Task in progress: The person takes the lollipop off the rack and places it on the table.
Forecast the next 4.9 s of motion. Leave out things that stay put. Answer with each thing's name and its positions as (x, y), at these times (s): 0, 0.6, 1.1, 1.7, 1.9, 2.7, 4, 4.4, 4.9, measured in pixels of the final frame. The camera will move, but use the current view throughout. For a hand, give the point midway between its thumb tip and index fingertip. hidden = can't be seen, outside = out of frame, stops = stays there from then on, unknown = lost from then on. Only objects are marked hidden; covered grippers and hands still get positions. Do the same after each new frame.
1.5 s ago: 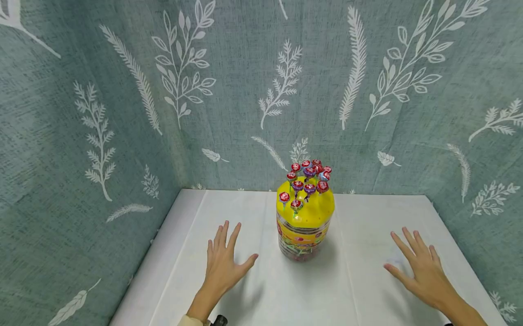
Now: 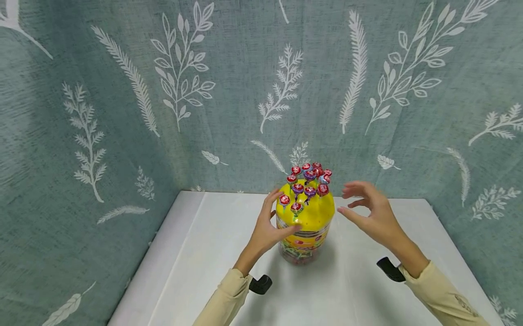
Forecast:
dark red lollipop with yellow stick: (322, 191) (323, 194) (335, 182) (345, 191) (344, 193) (340, 204) (340, 218) (341, 223) (341, 223)
right hand: (334, 198) (319, 196) (329, 184) (337, 191) (337, 192) (331, 201) (325, 215) (325, 209) (329, 198)

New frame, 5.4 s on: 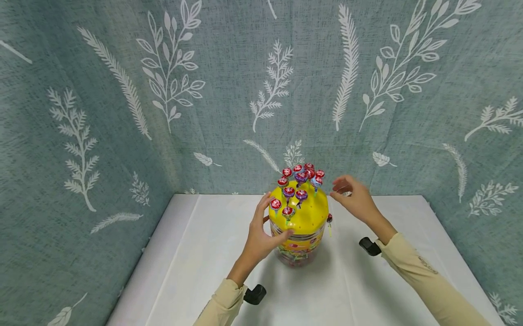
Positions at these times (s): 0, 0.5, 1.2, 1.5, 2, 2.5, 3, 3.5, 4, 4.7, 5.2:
blue lollipop with green stick: (317, 181) (317, 181) (315, 182) (315, 183) (319, 177) (331, 169) (337, 176) (340, 189) (339, 199) (336, 209) (338, 214)
right hand: (324, 188) (323, 182) (308, 185) (308, 185) (311, 179) (323, 172) (328, 177) (332, 190) (330, 199) (330, 209) (332, 214)

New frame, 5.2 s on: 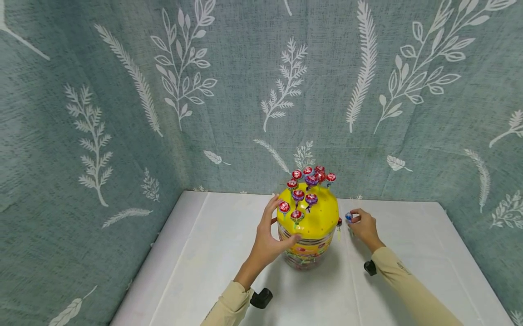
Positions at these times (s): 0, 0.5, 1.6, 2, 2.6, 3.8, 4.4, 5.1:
blue and red lollipop with yellow stick: (331, 178) (331, 178) (331, 178) (331, 178) (331, 179) (333, 179) (343, 171) (356, 185)
right hand: (342, 217) (342, 223) (344, 193) (338, 186) (324, 180) (325, 180) (336, 174) (349, 187)

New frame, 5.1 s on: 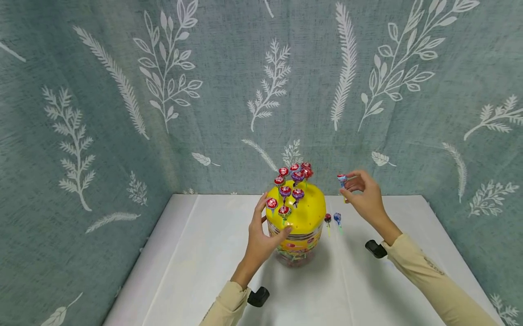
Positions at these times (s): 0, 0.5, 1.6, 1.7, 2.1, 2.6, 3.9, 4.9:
blue and red lollipop with yellow stick: (342, 180) (345, 195) (348, 216) stops
right hand: (335, 183) (338, 196) (343, 216) (343, 218) (344, 218) (345, 208) (324, 190) (286, 197)

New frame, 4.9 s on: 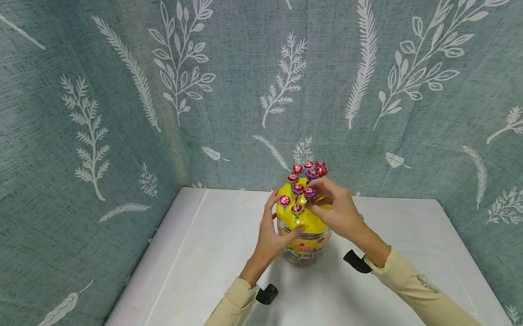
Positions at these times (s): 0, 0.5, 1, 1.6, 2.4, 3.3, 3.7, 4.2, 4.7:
purple lollipop: (310, 194) (311, 191) (319, 182) (340, 176) (360, 184) (369, 196) (369, 204) (370, 211) (370, 216)
right hand: (299, 196) (303, 194) (312, 186) (332, 180) (353, 187) (361, 199) (362, 207) (364, 214) (364, 218)

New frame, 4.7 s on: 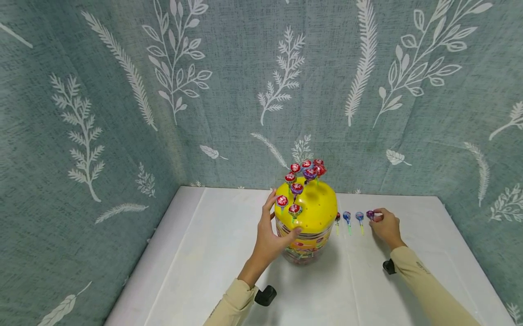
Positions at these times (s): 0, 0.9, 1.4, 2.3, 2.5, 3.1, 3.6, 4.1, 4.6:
red lollipop with green stick: (320, 170) (320, 170) (320, 170) (320, 170) (320, 170) (320, 170) (319, 170) (326, 163) (346, 168)
right hand: (364, 216) (360, 205) (356, 194) (337, 184) (332, 183) (313, 174) (312, 172) (320, 166) (340, 171)

